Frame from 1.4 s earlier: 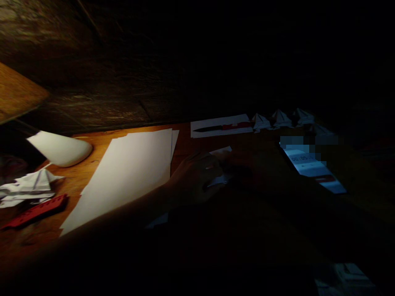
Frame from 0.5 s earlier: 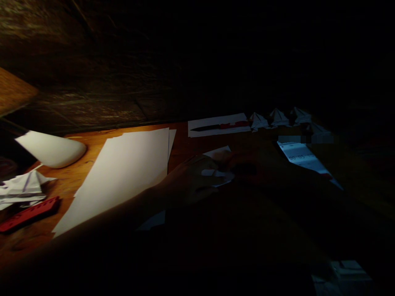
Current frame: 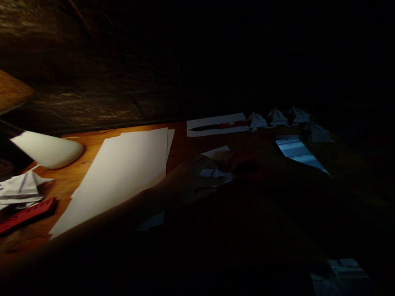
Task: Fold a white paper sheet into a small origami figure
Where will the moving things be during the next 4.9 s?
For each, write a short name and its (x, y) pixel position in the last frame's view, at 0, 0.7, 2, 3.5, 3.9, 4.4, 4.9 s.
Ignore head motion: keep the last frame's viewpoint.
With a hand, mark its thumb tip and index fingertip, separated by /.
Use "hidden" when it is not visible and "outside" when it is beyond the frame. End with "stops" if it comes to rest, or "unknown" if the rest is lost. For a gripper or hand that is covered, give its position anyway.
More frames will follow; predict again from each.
left hand: (214, 189)/(227, 181) (214, 188)/(225, 183) (206, 192)/(216, 179) (208, 198)/(219, 181) (207, 188)/(218, 182) (211, 185)/(216, 180) (211, 188)/(222, 184)
right hand: (237, 177)/(228, 176) (241, 176)/(233, 175) (234, 177)/(221, 176) (237, 181)/(227, 188) (238, 181)/(225, 186) (239, 179)/(228, 186) (241, 177)/(230, 182)

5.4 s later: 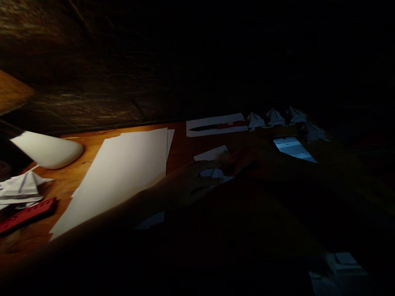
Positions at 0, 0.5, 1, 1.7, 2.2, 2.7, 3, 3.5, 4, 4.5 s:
left hand: (210, 187)/(222, 184) (210, 186)/(225, 183) (212, 187)/(230, 180) (210, 188)/(228, 182) (210, 187)/(230, 180) (212, 186)/(233, 182) (213, 187)/(233, 182) (215, 189)/(232, 180) (212, 193)/(228, 179) (204, 181)/(219, 175)
right hand: (240, 175)/(229, 181) (242, 172)/(234, 179) (249, 172)/(242, 179) (239, 174)/(231, 172) (240, 173)/(232, 173) (242, 171)/(233, 176) (240, 172)/(234, 176) (232, 169)/(230, 166) (235, 172)/(228, 166) (237, 172)/(221, 168)

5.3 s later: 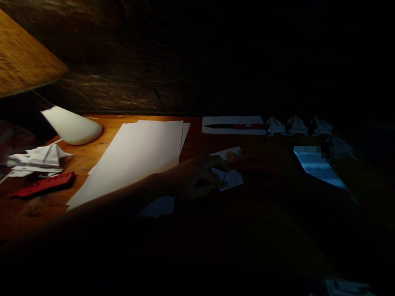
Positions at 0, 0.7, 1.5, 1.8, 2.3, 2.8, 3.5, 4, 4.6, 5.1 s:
left hand: (213, 184)/(228, 190) (210, 191)/(234, 181) (219, 207)/(243, 182) (223, 210)/(243, 182) (222, 209)/(240, 179) (223, 209)/(238, 174) (222, 213)/(240, 187) (222, 215)/(241, 187) (221, 213)/(239, 186) (223, 215)/(243, 187)
right hand: (245, 179)/(229, 169) (243, 179)/(228, 168) (247, 182)/(234, 167) (245, 181)/(233, 166) (245, 178)/(233, 165) (245, 178)/(233, 165) (242, 166)/(235, 164) (241, 170)/(238, 166) (243, 167)/(236, 166) (239, 171)/(230, 163)

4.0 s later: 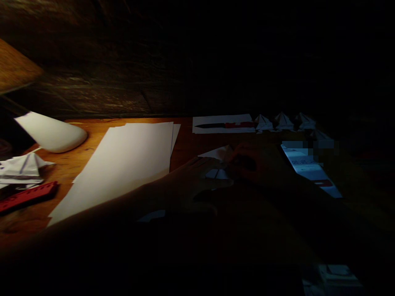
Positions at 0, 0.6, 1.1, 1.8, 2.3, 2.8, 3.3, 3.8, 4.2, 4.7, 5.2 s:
left hand: (216, 214)/(233, 185) (214, 212)/(231, 184) (216, 214)/(234, 185) (216, 211)/(234, 184) (215, 210)/(233, 184) (216, 210)/(235, 184) (217, 210)/(233, 184) (217, 209)/(233, 184) (217, 209)/(233, 184) (215, 210)/(232, 179) (212, 200)/(227, 181)
right hand: (232, 168)/(229, 164) (234, 165)/(227, 165) (231, 169)/(222, 162) (233, 172)/(221, 159) (233, 166)/(219, 155) (232, 165)/(217, 155) (235, 170)/(219, 156) (236, 177)/(219, 155) (238, 169)/(220, 153) (240, 170)/(221, 154) (246, 171)/(222, 163)

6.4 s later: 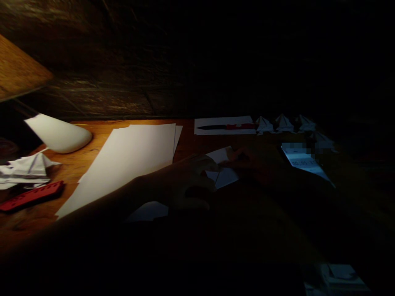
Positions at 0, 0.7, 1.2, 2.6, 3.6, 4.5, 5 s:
small folded white paper: (221, 168) (221, 168) (221, 166) (230, 159) (225, 166) stops
left hand: (207, 208)/(214, 195) (216, 201)/(226, 182) (218, 194)/(231, 169) (216, 169)/(210, 144) (210, 165)/(206, 144) (219, 194)/(230, 181) (221, 195)/(228, 179)
right hand: (245, 171)/(222, 166) (238, 180)/(226, 166) (238, 169)/(228, 166) unknown

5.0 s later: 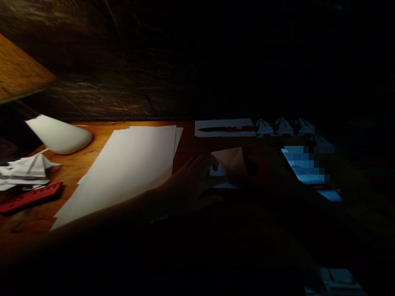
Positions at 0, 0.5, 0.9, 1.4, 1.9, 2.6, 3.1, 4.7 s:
small folded white paper: (228, 168) (227, 168) (226, 169) (230, 168) (230, 169) (229, 171) (230, 172) (231, 179)
left hand: (221, 197)/(228, 181) (212, 171)/(206, 161) (210, 168)/(204, 152) (212, 178)/(210, 159) (217, 186)/(210, 163) (218, 188)/(213, 161) (217, 189)/(213, 164) (211, 202)/(222, 188)
right hand: (235, 174)/(238, 161) (234, 173)/(237, 166) (234, 174)/(234, 163) (236, 175)/(239, 160) (237, 174)/(238, 156) (235, 175)/(236, 145) (236, 176)/(235, 147) (246, 189)/(228, 163)

